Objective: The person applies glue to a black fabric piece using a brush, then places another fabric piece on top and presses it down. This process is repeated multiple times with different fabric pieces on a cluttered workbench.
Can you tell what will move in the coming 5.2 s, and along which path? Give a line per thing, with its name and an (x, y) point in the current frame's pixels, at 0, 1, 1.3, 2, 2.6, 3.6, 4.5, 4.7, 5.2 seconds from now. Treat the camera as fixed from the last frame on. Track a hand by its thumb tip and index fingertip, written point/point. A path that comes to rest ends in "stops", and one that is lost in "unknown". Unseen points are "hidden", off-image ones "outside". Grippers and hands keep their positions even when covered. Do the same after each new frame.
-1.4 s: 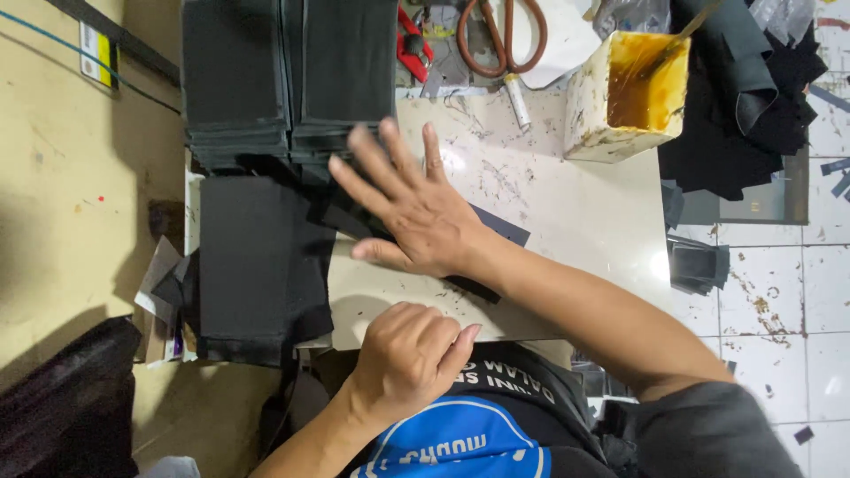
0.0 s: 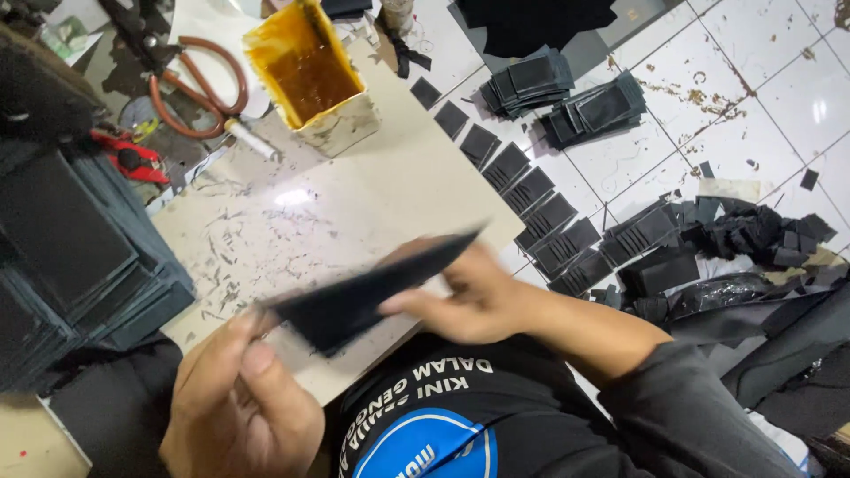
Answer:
black slotted wallet panel: (369, 297) (497, 44) (444, 75) hidden hidden hidden hidden hidden hidden
small white glue brush: (250, 138) hidden hidden (229, 137) (300, 162) (348, 67) (297, 269) (294, 259) (352, 305)
dark slotted wallet panel with black lining: (56, 226) (56, 226) (56, 226) (56, 226) (44, 203) (291, 321) (269, 329) (266, 333) (271, 327)
left hand: (251, 341)/(241, 323) (474, 275)/(458, 219) (471, 267)/(451, 213) (333, 324)/(330, 348) (72, 199)/(16, 224) (242, 333)/(231, 320) (258, 340)/(211, 321) (255, 340)/(208, 319) (264, 333)/(214, 312)
right hand: (392, 307)/(381, 285) (505, 45)/(512, 32) (495, 84)/(502, 71) (252, 202)/(210, 184) (234, 212)/(219, 198) (300, 82)/(295, 79) (235, 318)/(203, 316) (248, 293)/(223, 296) (327, 341)/(295, 338)

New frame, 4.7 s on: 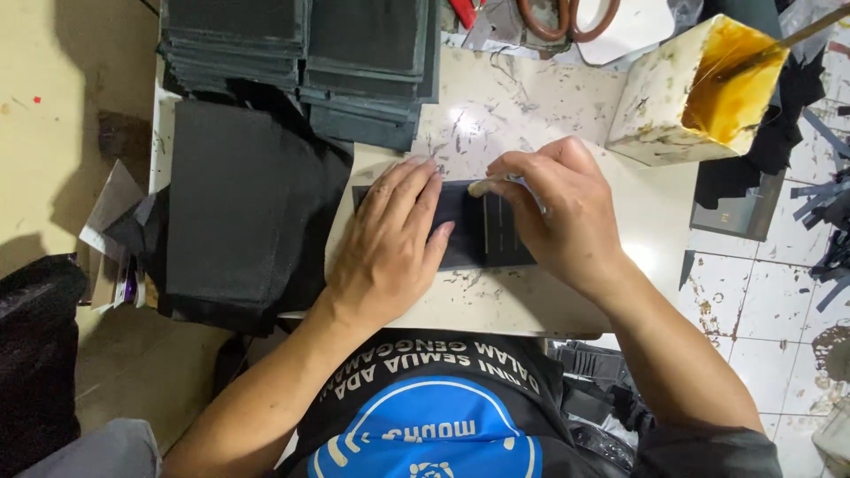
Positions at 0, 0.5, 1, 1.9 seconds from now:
small white glue brush: (498, 183) (493, 257) (490, 244) (492, 228)
right hand: (501, 187)/(494, 172) (490, 277)/(484, 254) (507, 246)/(485, 239) (506, 227)/(484, 232)

